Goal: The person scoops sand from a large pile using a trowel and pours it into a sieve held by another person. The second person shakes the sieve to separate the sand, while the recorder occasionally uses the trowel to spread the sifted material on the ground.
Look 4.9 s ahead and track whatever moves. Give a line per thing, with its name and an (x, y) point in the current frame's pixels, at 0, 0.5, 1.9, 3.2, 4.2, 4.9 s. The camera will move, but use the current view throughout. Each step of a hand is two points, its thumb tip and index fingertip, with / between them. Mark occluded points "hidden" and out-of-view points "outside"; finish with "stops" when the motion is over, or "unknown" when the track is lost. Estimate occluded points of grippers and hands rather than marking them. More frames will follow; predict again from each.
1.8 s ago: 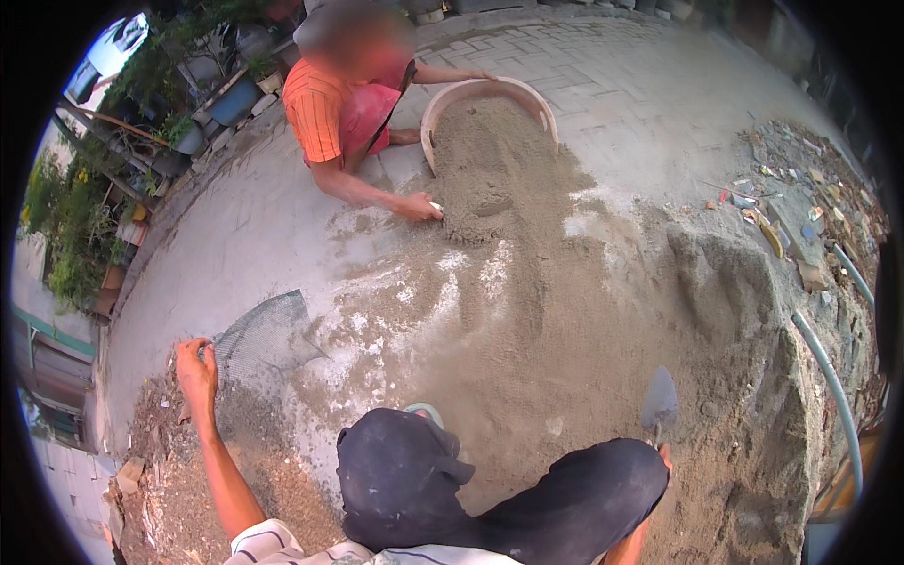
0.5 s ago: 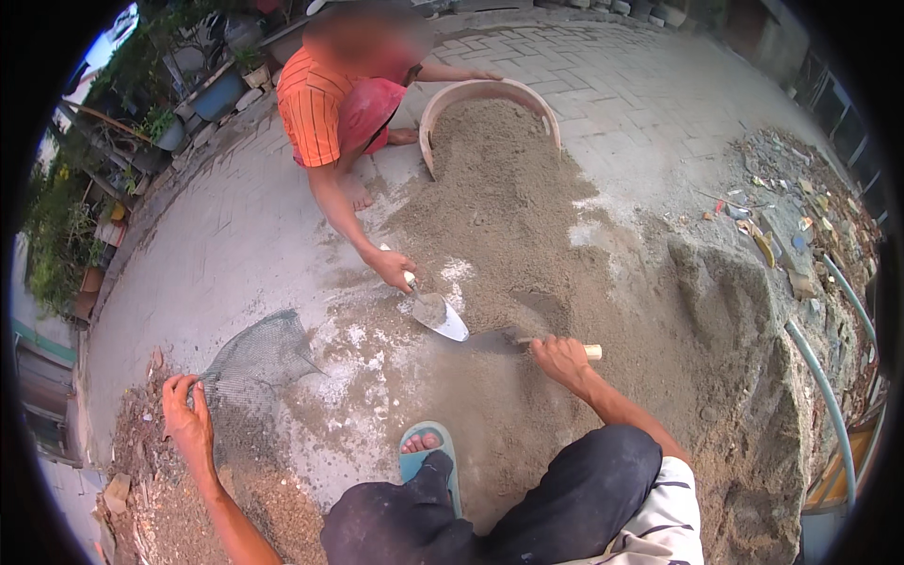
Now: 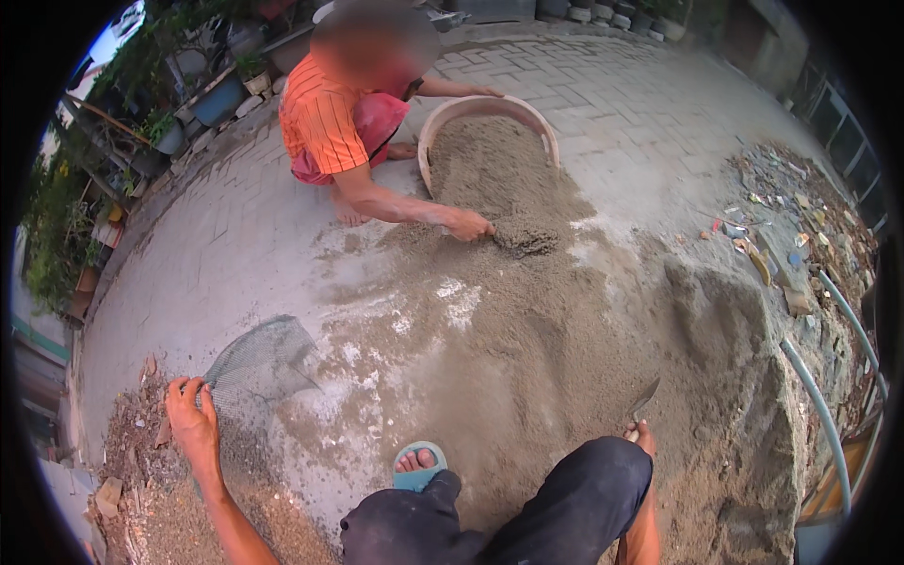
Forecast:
pointed steel trowel with cream handle: (641, 407) (534, 334) (511, 346) (497, 402) (637, 403) (741, 424)
green wire mesh sieve: (260, 374) (272, 368) (244, 381) (246, 369) (283, 347) (490, 259)
left hand: (201, 391)/(196, 384) (209, 378)/(203, 370) (169, 382)/(163, 374) (151, 407)/(151, 399) (162, 358)/(164, 351) (355, 141)/(360, 132)
right hand: (640, 418)/(629, 426) (544, 339)/(539, 352) (506, 353)/(501, 361) (526, 408)/(530, 403) (631, 432)/(635, 442) (723, 445)/(727, 451)

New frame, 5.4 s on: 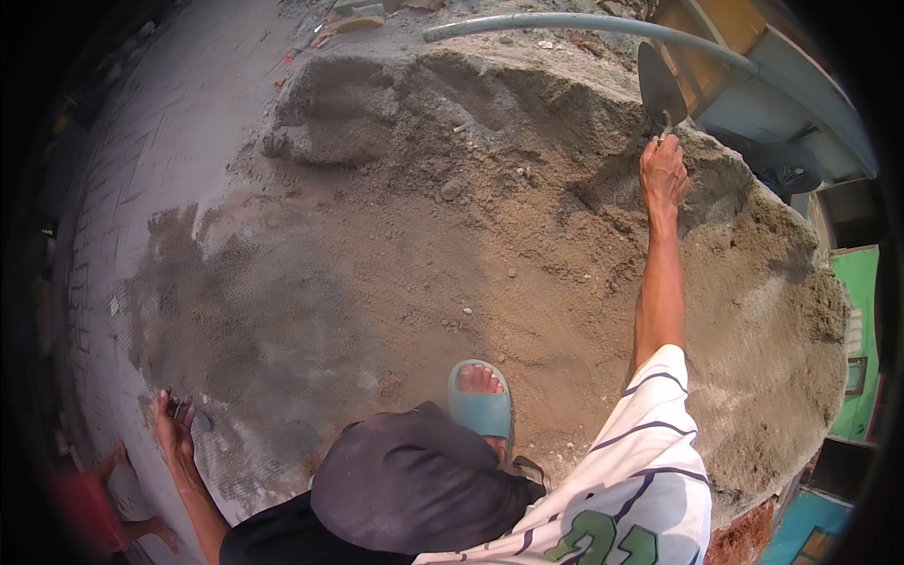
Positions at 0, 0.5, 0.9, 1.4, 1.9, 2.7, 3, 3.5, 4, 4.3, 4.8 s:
pointed steel trowel with cream handle: (664, 107) (601, 248) (721, 184) (639, 263) (640, 254) (547, 285) (398, 301) (637, 333) (544, 300) (406, 302) (507, 299)
green wire mesh sieve: (254, 353) (275, 351) (280, 365) (283, 358) (287, 351) (282, 355) (280, 357) (285, 355) (283, 355) stops
left hand: (158, 393)/(165, 389) (178, 393)/(182, 390) (195, 404)/(190, 395) (201, 414)/(192, 398) (209, 421)/(205, 408) (216, 412)/(212, 400) (216, 400)/(214, 395) stops
right hand: (644, 140)/(656, 144) (604, 257)/(612, 256) (704, 210)/(712, 212) (640, 281)/(649, 282) (637, 280)/(646, 281) (540, 294)/(550, 304) (419, 328)/(437, 325) (600, 333)/(601, 343) (535, 300)/(542, 311) (418, 335)/(436, 332) (511, 301)/(519, 311)

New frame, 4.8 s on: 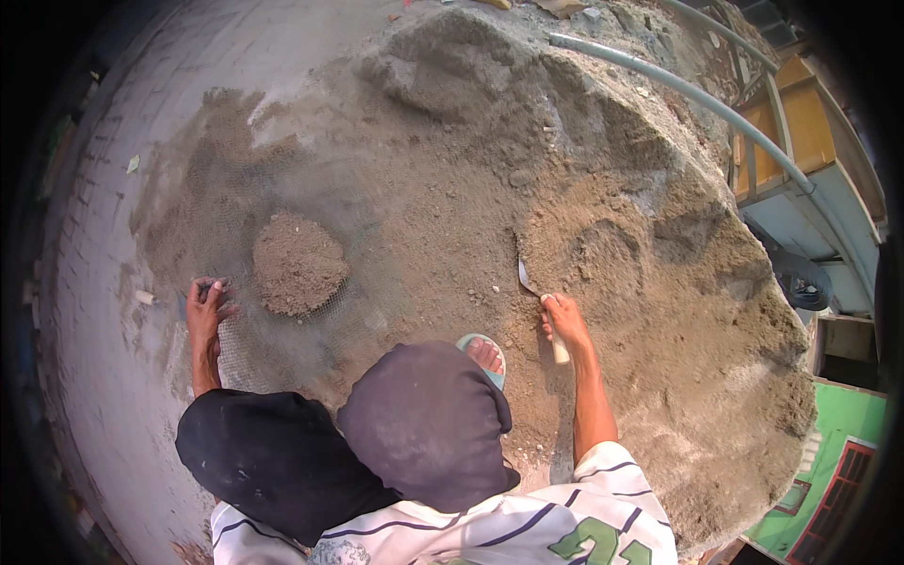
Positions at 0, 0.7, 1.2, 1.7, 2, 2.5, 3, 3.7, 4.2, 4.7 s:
pointed steel trowel with cream handle: (537, 294) (440, 219) (607, 288) (538, 248) (384, 237) (582, 256) (412, 235) (602, 305) (367, 228) (621, 325)
left hand: (219, 282)/(217, 281) (224, 277)/(224, 267) (228, 278)/(224, 270) (225, 278)/(228, 269) (223, 281)/(225, 273) (227, 282)/(228, 275) (225, 281)/(227, 273) (220, 283)/(220, 275) (231, 277)/(233, 269) (228, 284)/(229, 277)
right hand: (540, 297)/(542, 309) (453, 266)/(466, 275) (606, 280)/(604, 292) (535, 275)/(550, 289) (409, 283)/(425, 284) (578, 247)/(577, 261) (427, 283)/(440, 283) (599, 303)/(596, 316) (400, 284)/(416, 285) (631, 315)/(625, 323)

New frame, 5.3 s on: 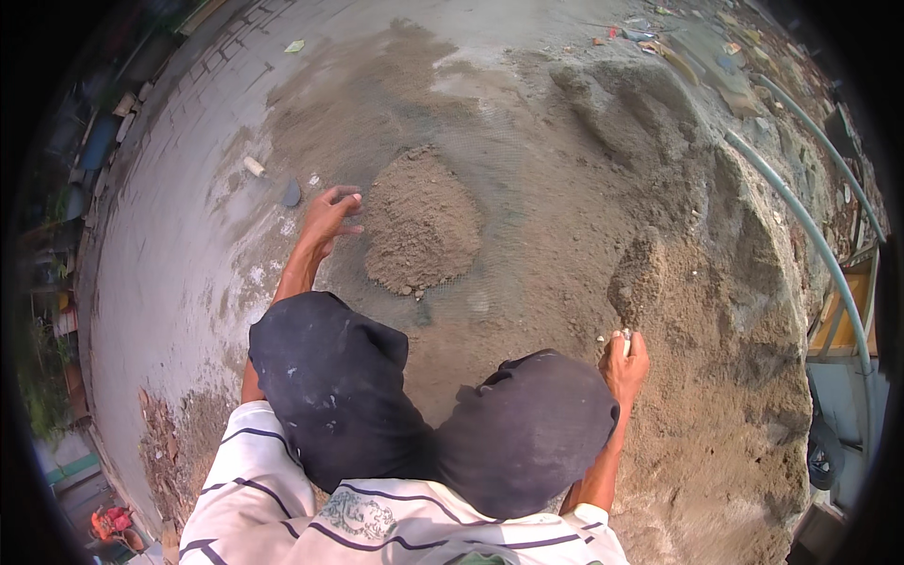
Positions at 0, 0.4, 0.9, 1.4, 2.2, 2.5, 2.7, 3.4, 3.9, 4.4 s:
pointed steel trowel with cream handle: (630, 308) (610, 313) (641, 425) (614, 305) (611, 262) (611, 262) hidden hidden hidden hidden
green wire mesh sieve: (422, 223) (422, 227) (425, 221) (426, 221) (422, 222) (423, 223) (431, 226) (386, 195) (390, 214) (396, 209)
left hand: (362, 198)/(360, 190) (357, 210)/(358, 193) (359, 212)/(349, 197) (357, 214)/(357, 209) (353, 215)/(353, 211) (354, 217)/(357, 215) (358, 211)/(364, 208) (296, 194)/(304, 194) (318, 226)/(323, 226) (328, 212)/(331, 211)
right hand: (622, 334)/(621, 346) (607, 343)/(599, 347) (661, 412)/(651, 416) (602, 336)/(606, 337) (538, 213)/(538, 212) (522, 206)/(514, 206) (538, 209)/(536, 197) (523, 139)/(508, 143) (491, 181)/(490, 179) (493, 175)/(492, 174)

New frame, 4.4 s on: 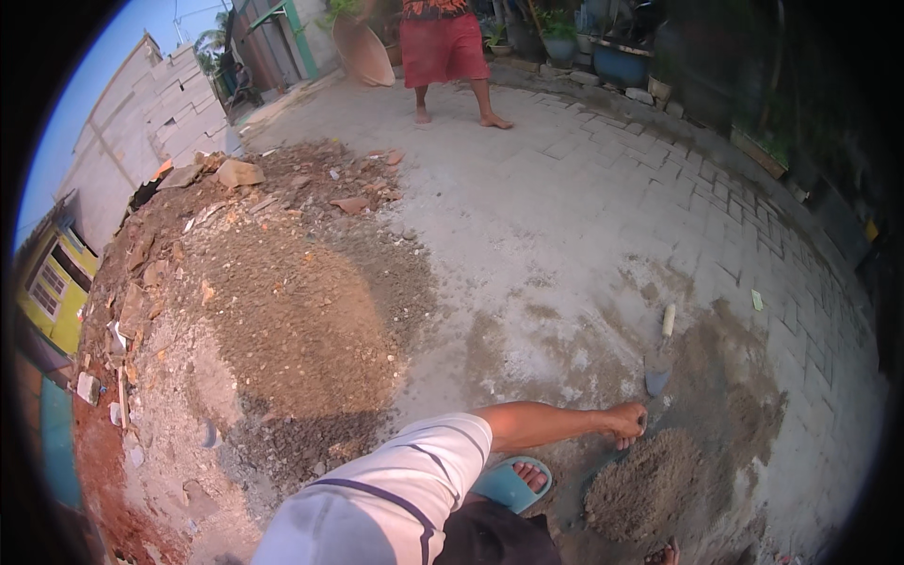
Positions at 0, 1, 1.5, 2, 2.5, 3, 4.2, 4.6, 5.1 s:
green wire mesh sieve: (643, 484) (672, 483) (650, 457) (651, 500) (652, 510) (648, 508) (657, 529) (657, 511) (662, 490)
left hand: (643, 431)/(641, 430) (676, 404)/(673, 402) (646, 384)/(643, 382) (645, 429)/(641, 426) (652, 443)/(650, 442) (647, 437)/(644, 436) (672, 462)/(666, 459) (674, 445)/(669, 445) (668, 426)/(663, 425)
right hand: (672, 547)/(670, 541) (726, 544)/(726, 538) (717, 520)/(717, 513) (712, 545)/(713, 539) outside/(715, 564) (710, 563)/(713, 559) outside outside (721, 557)/(725, 551)

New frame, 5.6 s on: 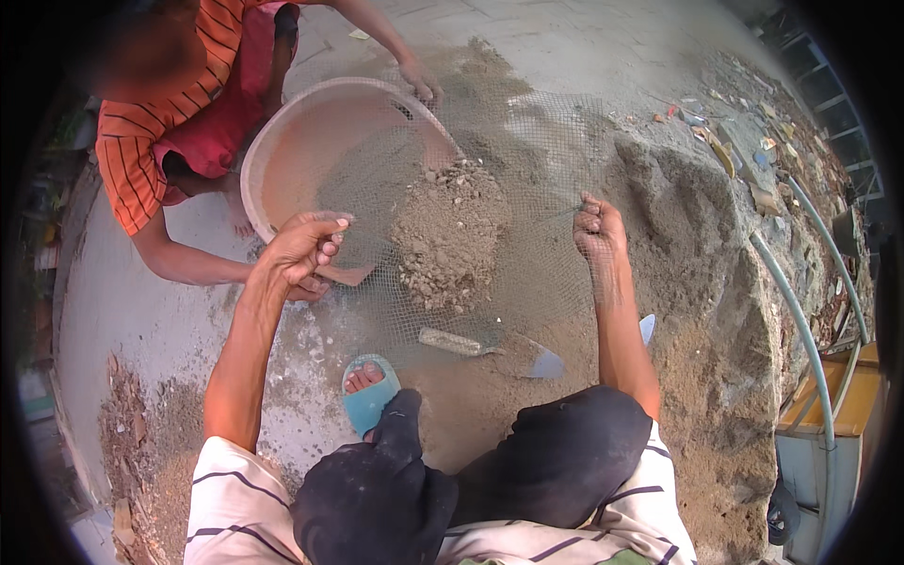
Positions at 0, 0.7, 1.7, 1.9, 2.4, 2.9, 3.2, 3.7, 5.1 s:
pointed steel trowel with cream handle: (646, 333) (646, 333) (646, 333) (646, 333) (646, 333) (633, 356) (636, 301) (667, 358) (691, 354)
steel trowel with worn whitish handle: (494, 350) (494, 350) (494, 350) (494, 350) (494, 350) (494, 350) (494, 350) (481, 350) (394, 374)
green wire mesh sieve: (459, 230) (412, 230) (371, 239) (369, 232) (357, 229) (337, 232) (395, 230) stops
left hand: (344, 224)/(348, 224) (303, 212)/(308, 214) (266, 248)/(271, 249) (257, 240)/(263, 240) (243, 235)/(248, 234) (224, 234)/(228, 239) (249, 189)/(249, 169) (429, 355)/(438, 334) (356, 407)/(351, 393)
right hand: (560, 186)/(553, 183) (535, 196)/(528, 192) (487, 174)/(478, 172) (484, 162)/(473, 160) (534, 219)/(525, 216) (600, 385)/(610, 389) (602, 310)/(598, 315) (637, 370)/(631, 370) (656, 352)/(651, 357)

